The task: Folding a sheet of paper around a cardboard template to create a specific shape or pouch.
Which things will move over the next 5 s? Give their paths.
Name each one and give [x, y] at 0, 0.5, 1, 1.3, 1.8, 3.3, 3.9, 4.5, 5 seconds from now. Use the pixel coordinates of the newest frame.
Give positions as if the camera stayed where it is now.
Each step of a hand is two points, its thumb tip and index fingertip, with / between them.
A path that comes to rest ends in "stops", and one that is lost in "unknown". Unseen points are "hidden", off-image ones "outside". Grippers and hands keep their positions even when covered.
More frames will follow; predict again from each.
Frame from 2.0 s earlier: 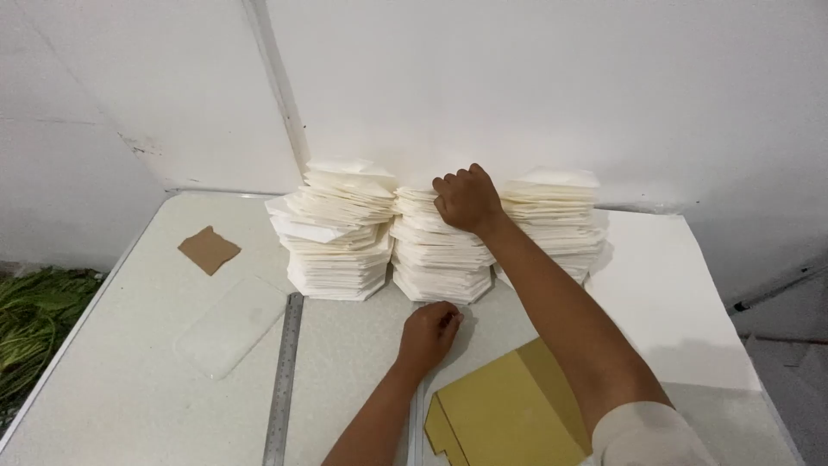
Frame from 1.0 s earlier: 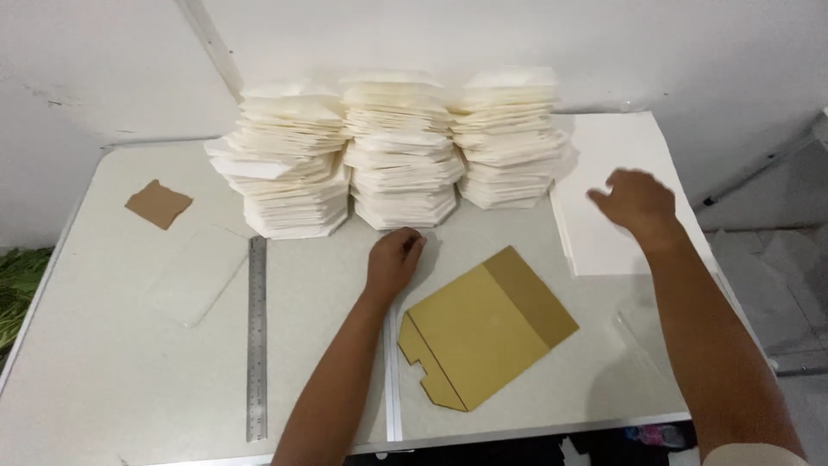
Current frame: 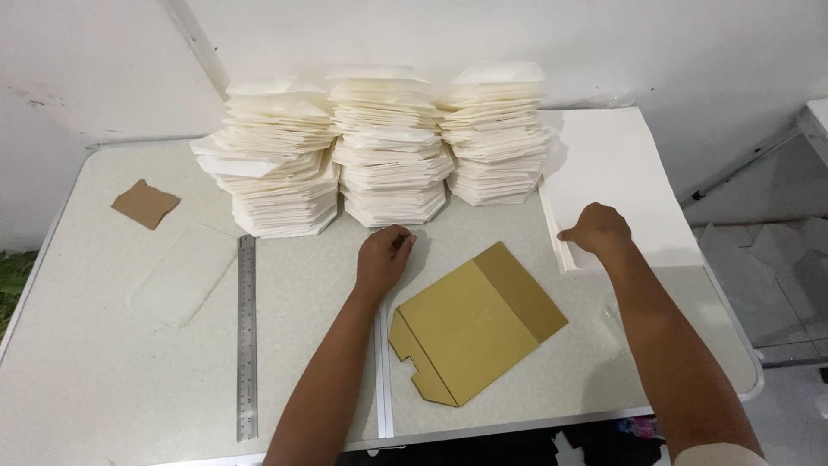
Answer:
white paper sheet: [611, 185] [611, 185] [611, 185] [611, 185] [611, 185] [611, 185] [611, 185] [625, 190] [570, 274]
right hand: [564, 235]/[586, 237] [575, 231]/[595, 218] [637, 226]/[684, 199] [637, 225]/[681, 201] [644, 225]/[672, 210] [562, 223]/[574, 229] [560, 224]/[571, 229] [568, 231]/[570, 239] [505, 227]/[498, 227]

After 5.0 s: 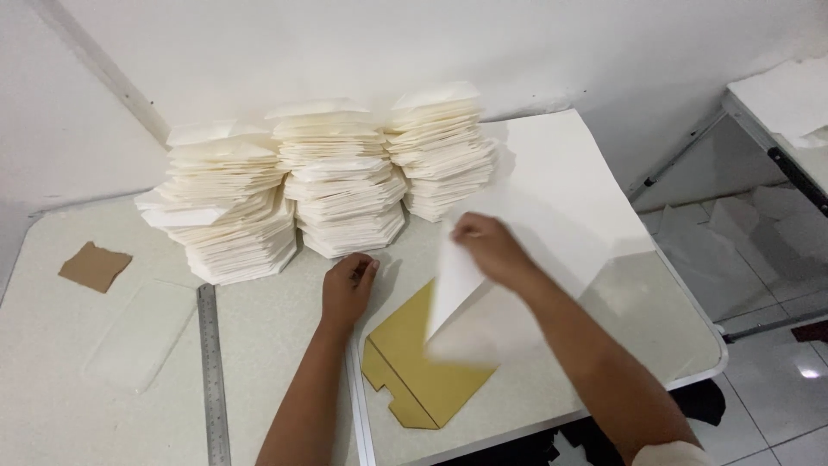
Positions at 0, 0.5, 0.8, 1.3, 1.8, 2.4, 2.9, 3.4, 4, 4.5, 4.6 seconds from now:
yellow-brown cardboard template: [424, 362] [424, 362] [424, 362] [424, 362] [461, 339] [504, 262] [500, 231] [477, 290] [452, 308] [452, 306] [445, 311]
white paper sheet: [517, 278] [336, 353] [366, 356] [367, 338] [326, 356] [345, 346] [401, 367] [379, 366] [392, 364] [406, 363] [403, 362]
left hand: [374, 261]/[374, 265] [323, 288]/[345, 249] [363, 411]/[317, 272] [329, 335]/[315, 299] [343, 348]/[306, 300] [404, 367]/[377, 317] [465, 386]/[434, 334] [410, 384]/[373, 330] [413, 378]/[375, 327] [438, 379]/[394, 325] [441, 380]/[394, 326]
right hand: [459, 239]/[453, 240] [360, 269]/[363, 276] [380, 268]/[383, 272] [404, 291]/[400, 285] [467, 328]/[492, 258] [571, 222]/[571, 183] [565, 168]/[555, 136] [500, 222]/[492, 201] [458, 234]/[448, 222] [466, 297]/[485, 260] [468, 300]/[481, 267]

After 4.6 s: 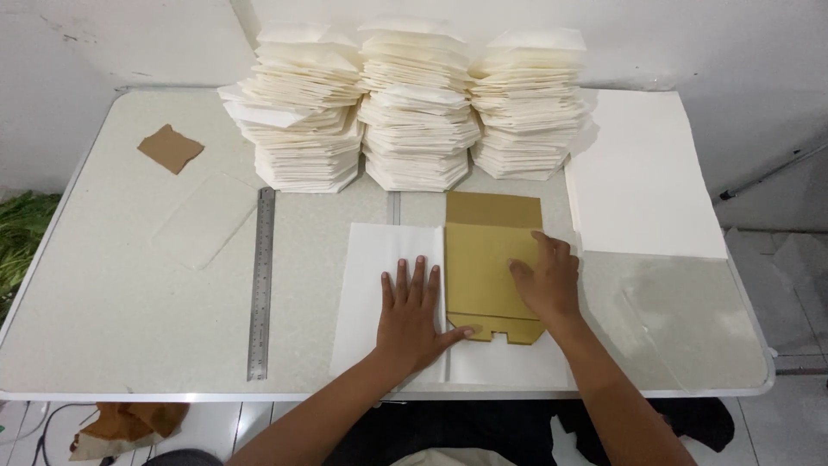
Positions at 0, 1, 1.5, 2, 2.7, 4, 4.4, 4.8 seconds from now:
yellow-brown cardboard template: [494, 265] [470, 264] [472, 263] [468, 261] [457, 258] stops
left hand: [476, 329]/[438, 270] [420, 308]/[420, 270] [458, 327]/[434, 271] [448, 346]/[438, 273] [441, 348]/[443, 252] [435, 343]/[437, 268] [432, 343]/[434, 269] [430, 314]/[426, 266]
right hand: [514, 263]/[535, 235] [528, 300]/[527, 261] [525, 299]/[516, 260] [527, 296]/[518, 263] [523, 281]/[516, 243] [516, 281]/[500, 252] [514, 282]/[502, 257] [512, 284]/[500, 260]

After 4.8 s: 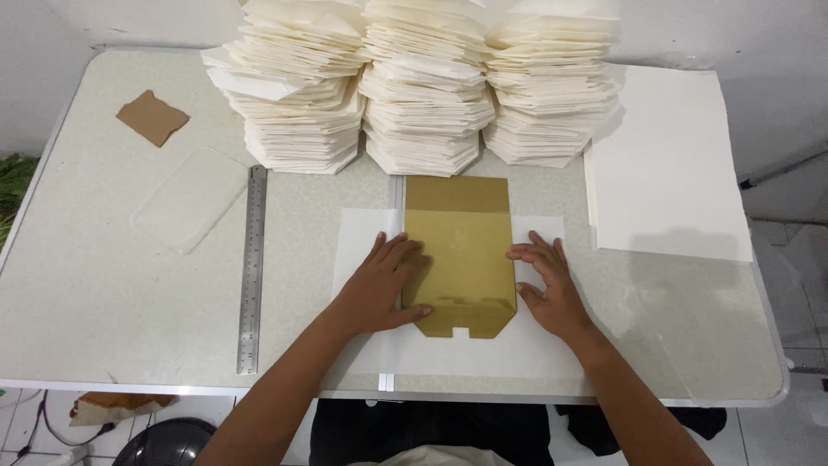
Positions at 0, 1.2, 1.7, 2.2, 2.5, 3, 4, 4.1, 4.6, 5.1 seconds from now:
yellow-brown cardboard template: [458, 255] [458, 255] [455, 250] [458, 230] stops
left hand: [430, 313]/[429, 261] [421, 318]/[433, 258] [420, 323]/[399, 216] [420, 321]/[421, 249] [420, 319]/[422, 249] [421, 321]/[421, 251] [418, 333]/[425, 261] [416, 332]/[426, 261] [418, 307]/[421, 250] [396, 264]/[368, 208]
right hand: [519, 282]/[508, 256] [517, 286]/[503, 261] [512, 216]/[505, 206] [509, 215]/[511, 201] [510, 246]/[524, 221] [516, 260]/[510, 237] [517, 262]/[510, 241] [517, 262]/[510, 241] [518, 263]/[511, 242] [509, 269]/[510, 242]

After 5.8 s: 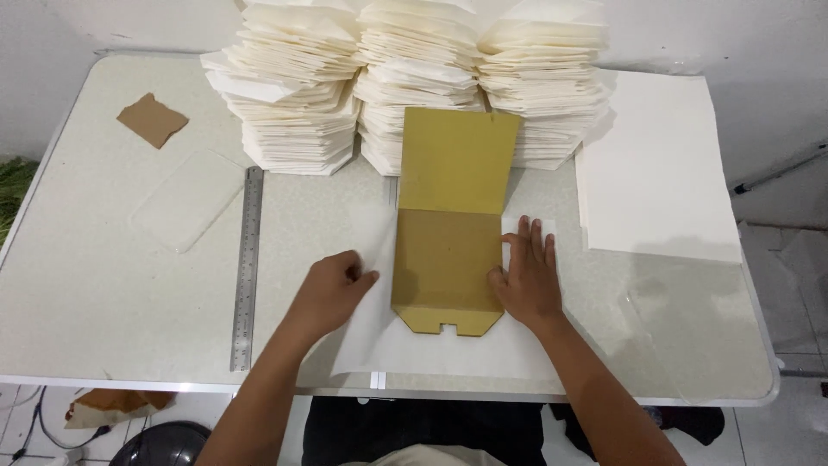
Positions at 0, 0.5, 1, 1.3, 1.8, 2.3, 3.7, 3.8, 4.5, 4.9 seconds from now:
yellow-brown cardboard template: [452, 229] [465, 221] [465, 221] [465, 221] [464, 222] [461, 224] [463, 220] [463, 221] [454, 201] [455, 203]
left hand: [372, 272]/[361, 287] [459, 299]/[452, 286] [462, 299]/[454, 277] [466, 300]/[454, 272] [466, 282]/[453, 235] [462, 291]/[442, 249] [448, 305]/[448, 266] [449, 305]/[447, 265] [442, 264]/[438, 263] [449, 280]/[455, 235]
right hand: [501, 270]/[503, 242] [500, 267]/[504, 242] [500, 266]/[504, 242] [513, 269]/[504, 240] [513, 274]/[506, 238] [511, 276]/[503, 241] [516, 243]/[527, 199] [498, 243]/[501, 199] [456, 263]/[442, 236] [468, 268]/[458, 240]

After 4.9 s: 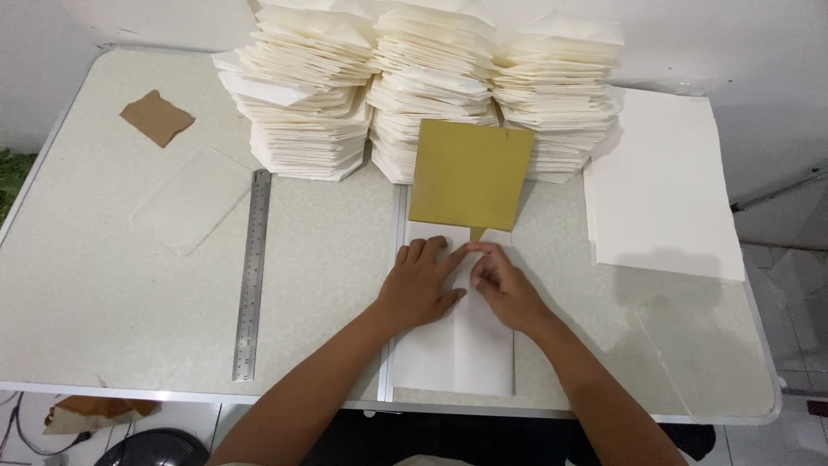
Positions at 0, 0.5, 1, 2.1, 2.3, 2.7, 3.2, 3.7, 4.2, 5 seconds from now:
white paper sheet: [457, 309] [458, 309] [456, 307] [454, 307] [456, 306] [459, 304] [459, 306] [458, 303] [474, 296] [474, 297]
left hand: [459, 291]/[465, 246] [464, 295]/[470, 259] [467, 298]/[471, 258] [474, 346]/[471, 259] [474, 346]/[471, 259] [477, 344]/[472, 256] [477, 346]/[472, 256] [468, 387]/[465, 284] [477, 367]/[484, 301] [466, 302]/[476, 268]
right hand: [478, 280]/[467, 251] [500, 234]/[495, 229] [500, 230]/[498, 232] [493, 394]/[503, 276] [483, 322]/[502, 257] [472, 285]/[514, 243] [484, 281]/[492, 249] [468, 246]/[469, 213] [484, 240]/[487, 210] [489, 242]/[522, 197]

